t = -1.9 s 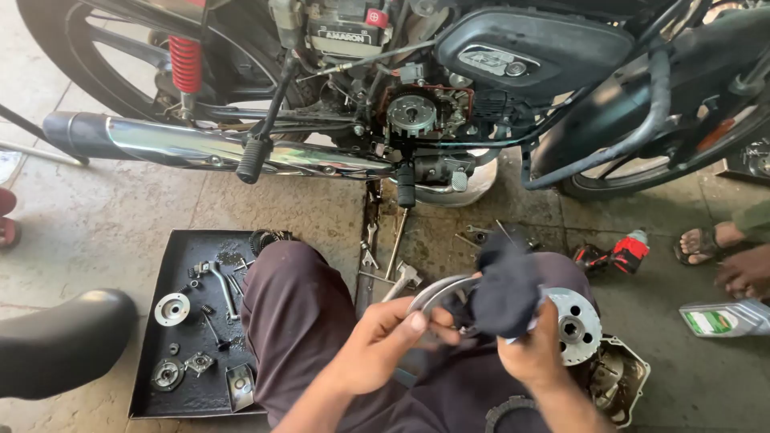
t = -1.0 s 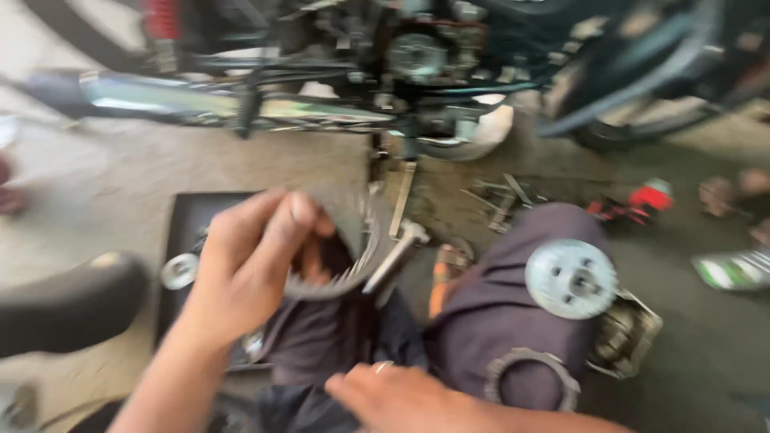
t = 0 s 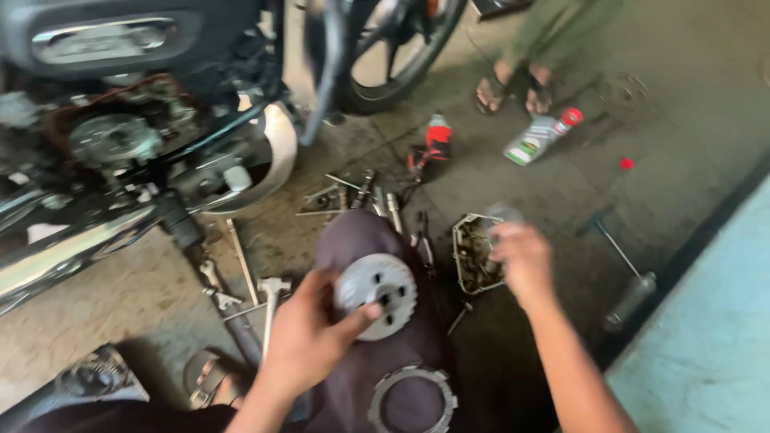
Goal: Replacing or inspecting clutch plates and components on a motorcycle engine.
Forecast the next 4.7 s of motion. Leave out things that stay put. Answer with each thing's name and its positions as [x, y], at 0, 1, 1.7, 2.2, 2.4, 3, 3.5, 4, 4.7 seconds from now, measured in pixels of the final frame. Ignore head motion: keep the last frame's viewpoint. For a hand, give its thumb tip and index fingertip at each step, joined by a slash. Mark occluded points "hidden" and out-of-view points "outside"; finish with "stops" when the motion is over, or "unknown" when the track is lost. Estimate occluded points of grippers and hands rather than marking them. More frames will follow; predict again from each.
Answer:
silver clutch hub with four holes: [377, 296] [195, 358] [281, 367] [239, 402] [228, 396] [206, 391] [217, 383] [230, 395] [239, 409]
steel clutch plate with inner teeth: [499, 235] [382, 282] [389, 292] stops
dark friction plate with outer tabs: [411, 403] [411, 403] hidden hidden hidden [423, 385] [454, 370] [409, 345] [256, 395]
left hand: [379, 308]/[347, 288] [162, 378]/[186, 332] [214, 377]/[277, 318] [159, 407]/[236, 325] [128, 419]/[201, 331] [95, 429]/[188, 325] [108, 416]/[204, 316] [129, 416]/[212, 328] [144, 420]/[212, 349]
right hand: [505, 240]/[497, 237] [373, 255]/[372, 237] [290, 420]/[267, 313] outside/[204, 407] outside [437, 370]/[442, 350] [481, 353]/[483, 348] [430, 369]/[425, 362] outside/[253, 416]

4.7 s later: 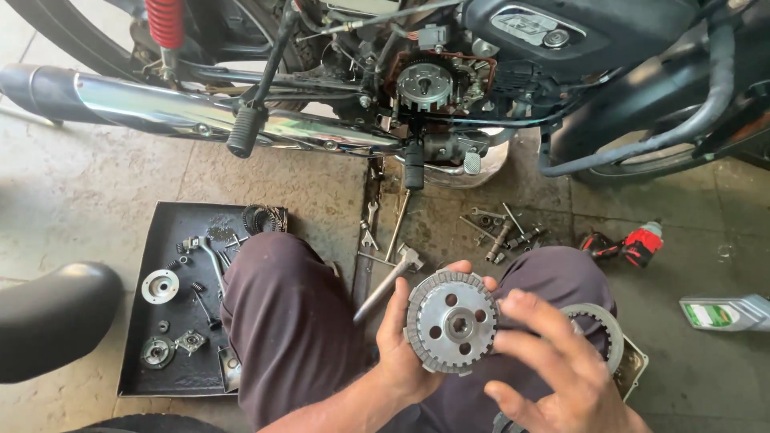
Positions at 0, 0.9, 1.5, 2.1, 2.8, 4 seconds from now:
silver clutch hub with four holes: [454, 322] [457, 298] [455, 297] [455, 300] [458, 312] [467, 314]
steel clutch plate with inner teeth: [586, 340] [581, 331] [603, 331] [552, 302] [458, 312] [467, 315]
dark friction plate with outer tabs: [450, 322] [449, 299] [447, 298] [449, 301] hidden hidden
left hand: [397, 278]/[466, 267] [401, 268]/[466, 247] [393, 266]/[464, 246] [392, 268]/[463, 247] [387, 276]/[466, 257] [394, 268]/[480, 262]
right hand: [489, 379]/[504, 335] [609, 329]/[607, 317] [648, 329]/[639, 328] [598, 335]/[615, 328] [489, 353]/[497, 336] [468, 386]/[481, 262]

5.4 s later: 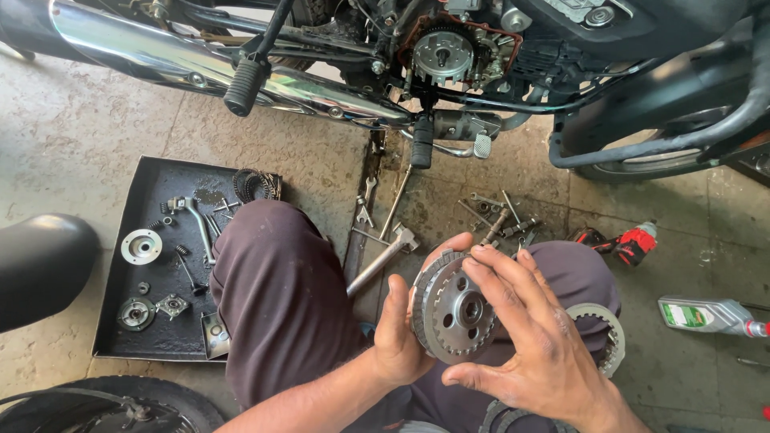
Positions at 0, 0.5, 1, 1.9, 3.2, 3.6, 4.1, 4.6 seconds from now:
silver clutch hub with four holes: [458, 309] [461, 311] [461, 312] [455, 306] [451, 301] [448, 302] stops
steel clutch plate with inner teeth: [460, 312] [462, 314] [462, 315] [457, 308] [453, 304] [450, 305] [450, 303] [441, 298]
left hand: [388, 275]/[463, 240] [391, 267]/[472, 242] [394, 256]/[481, 248] [384, 252]/[468, 237] [386, 253]/[465, 237] [387, 256]/[463, 234] [365, 254]/[460, 229] [361, 250]/[462, 228]
right hand: [447, 383]/[471, 262] [447, 382]/[467, 258] [456, 387]/[454, 265] [455, 376]/[439, 261] [455, 375]/[427, 261] [453, 374]/[427, 256] [455, 374]/[459, 244] [442, 370]/[464, 232]

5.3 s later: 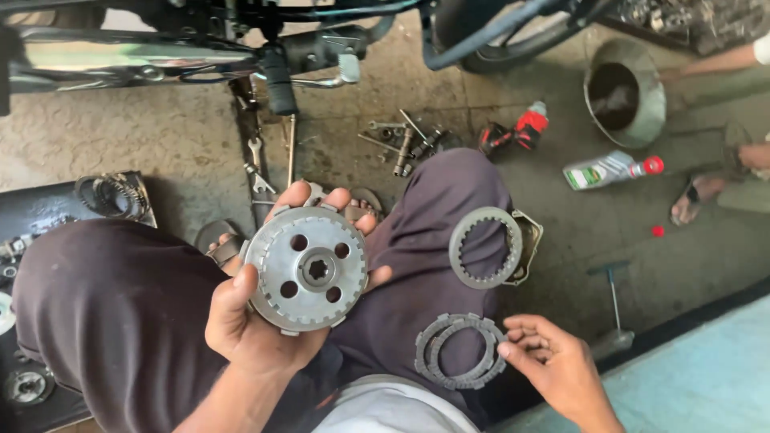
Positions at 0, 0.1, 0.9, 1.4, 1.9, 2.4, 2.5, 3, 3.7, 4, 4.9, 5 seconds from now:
silver clutch hub with four holes: [309, 268] [322, 268] [335, 304] [326, 310] [326, 312] [336, 291] [341, 289] [338, 288] [325, 299] [325, 303] [323, 308] [321, 309]
steel clutch plate with inner teeth: [307, 268] [320, 268] [332, 305] hidden hidden hidden hidden hidden hidden hidden hidden hidden
steel clutch plate with inner teeth: [485, 247] [485, 247] [485, 247] [485, 247] [485, 247] [492, 257] [494, 258] [531, 276] [433, 272] [424, 270] [324, 312] [321, 312]
dark friction plate with outer tabs: [466, 352] [467, 354] [430, 291] [325, 310] [326, 310] [333, 290] [338, 289] [335, 288] [321, 299] [323, 302] hidden hidden
left hand: [243, 273]/[305, 188] [258, 268]/[320, 189] [217, 282]/[338, 216] [207, 289]/[324, 219] [233, 303]/[322, 216] [240, 283]/[333, 201] [243, 284]/[335, 203] [240, 281]/[334, 199] [230, 289]/[320, 212] [234, 290]/[325, 214] [212, 284]/[313, 214] [210, 286]/[311, 219]
right hand: [504, 348]/[508, 325] [513, 346]/[512, 335] [488, 312]/[512, 296] [383, 372]/[387, 348] [476, 278]/[522, 204] [456, 297]/[517, 212] [462, 295]/[522, 212] [512, 329]/[545, 238] [487, 244]/[456, 251] [478, 244]/[451, 254] [331, 391]/[325, 357] [326, 388]/[319, 346]

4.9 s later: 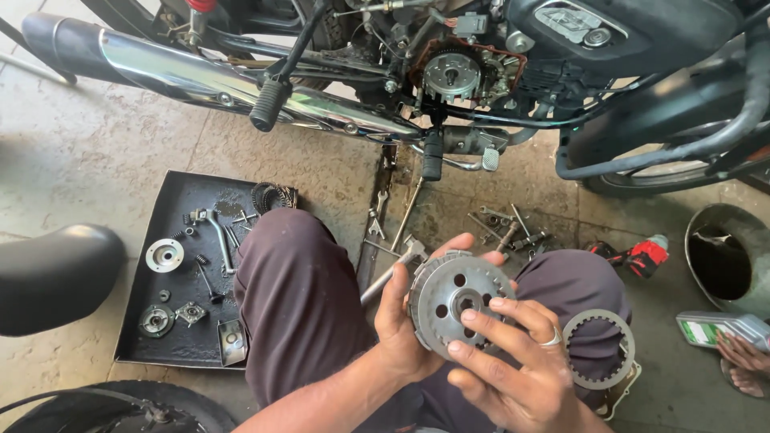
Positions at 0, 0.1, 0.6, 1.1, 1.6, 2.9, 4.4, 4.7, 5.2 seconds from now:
steel clutch plate with inner teeth: [464, 309] [461, 309] [459, 307] [459, 304] [459, 302] [487, 295] hidden hidden hidden
steel clutch plate with inner teeth: [597, 349] [597, 349] [597, 349] [597, 349] [597, 349] [597, 349] [597, 349] [597, 349] [578, 345]
dark friction plate with outer tabs: [538, 426] [538, 426] [538, 426] [538, 426] [538, 426] outside [455, 316] [455, 311] [474, 302]
left hand: [392, 262]/[468, 238] [390, 264]/[465, 241] [392, 262]/[467, 240] [394, 269]/[463, 237] [396, 263]/[476, 236] [437, 282]/[475, 238] [375, 272]/[463, 248] [374, 272]/[462, 244] [396, 258]/[477, 240]
right hand: [450, 376]/[455, 345] [447, 372]/[451, 336] [443, 373]/[482, 248] [446, 374]/[483, 244] [461, 374]/[493, 253] outside [451, 371]/[495, 271] [498, 351]/[541, 270] [623, 364]/[614, 366]

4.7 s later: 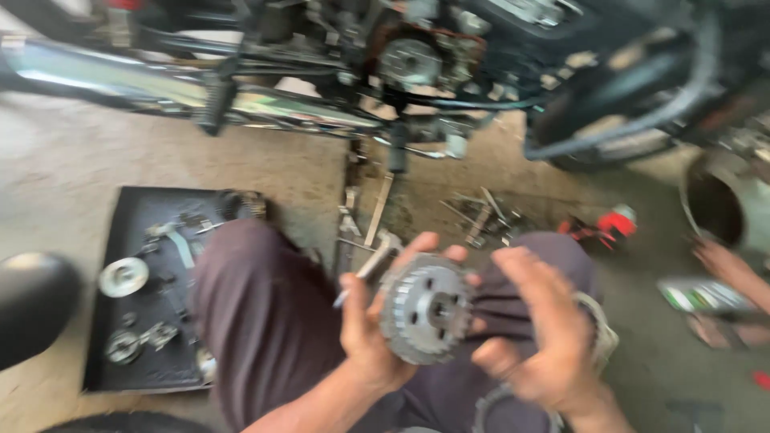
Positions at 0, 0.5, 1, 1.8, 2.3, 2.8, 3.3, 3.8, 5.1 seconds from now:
silver clutch hub with four holes: [428, 308] [445, 297] [444, 304] [433, 306] [427, 304] [413, 295] [420, 289] [418, 297] [413, 298]
steel clutch plate with inner teeth: [575, 331] [559, 325] [530, 288] [436, 307] [429, 304] [413, 296] [416, 290] [417, 296] hidden
dark friction plate with outer tabs: [425, 308] [448, 296] [441, 303] hidden hidden hidden hidden hidden hidden
dark friction plate with outer tabs: [515, 416] [515, 416] [515, 416] [515, 416] [515, 416] [515, 416] [518, 401] [504, 301] [408, 299]
left hand: [341, 275]/[432, 237] [364, 258]/[448, 231] [363, 263]/[447, 236] [354, 267]/[438, 237] [350, 261]/[433, 235] [337, 260]/[419, 228] [347, 259]/[420, 225] [342, 263]/[421, 228] [358, 276]/[412, 234]
right hand: [472, 344]/[511, 259] [601, 341]/[592, 344] [588, 301]/[595, 293] [431, 361]/[458, 238] [421, 369]/[439, 237] [486, 343]/[506, 271] [560, 418]/[562, 419] [554, 324]/[552, 316] [413, 358]/[421, 255]

